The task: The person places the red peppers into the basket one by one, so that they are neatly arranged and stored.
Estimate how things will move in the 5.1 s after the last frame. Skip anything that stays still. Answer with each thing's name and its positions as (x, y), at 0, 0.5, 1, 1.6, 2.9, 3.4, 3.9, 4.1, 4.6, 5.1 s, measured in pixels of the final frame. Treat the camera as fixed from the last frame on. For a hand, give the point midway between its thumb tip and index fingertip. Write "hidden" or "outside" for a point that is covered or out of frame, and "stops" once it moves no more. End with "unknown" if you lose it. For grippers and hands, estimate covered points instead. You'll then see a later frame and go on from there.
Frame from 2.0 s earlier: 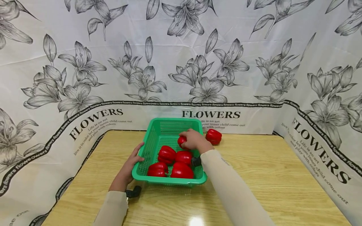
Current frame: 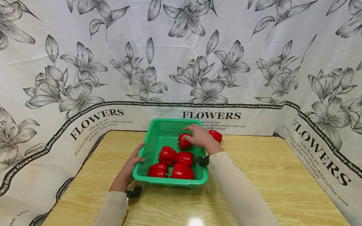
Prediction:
right hand: (189, 133) (197, 128) (206, 128) (212, 131) (215, 134) (216, 135) (218, 136) (218, 135) (219, 134) (219, 132)

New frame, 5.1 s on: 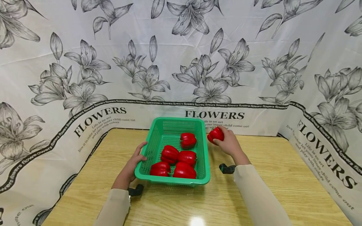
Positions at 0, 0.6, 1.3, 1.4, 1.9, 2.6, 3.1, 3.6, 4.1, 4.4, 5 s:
red bell pepper: (215, 136) (215, 133) (211, 129) (210, 130) (203, 128) (191, 128) (185, 129) (181, 130) (177, 133) (175, 134) (173, 137)
right hand: (222, 132) (221, 129) (216, 126) (215, 126) (207, 125) (196, 124) (189, 125) (185, 126) (181, 129) (179, 131) (177, 133)

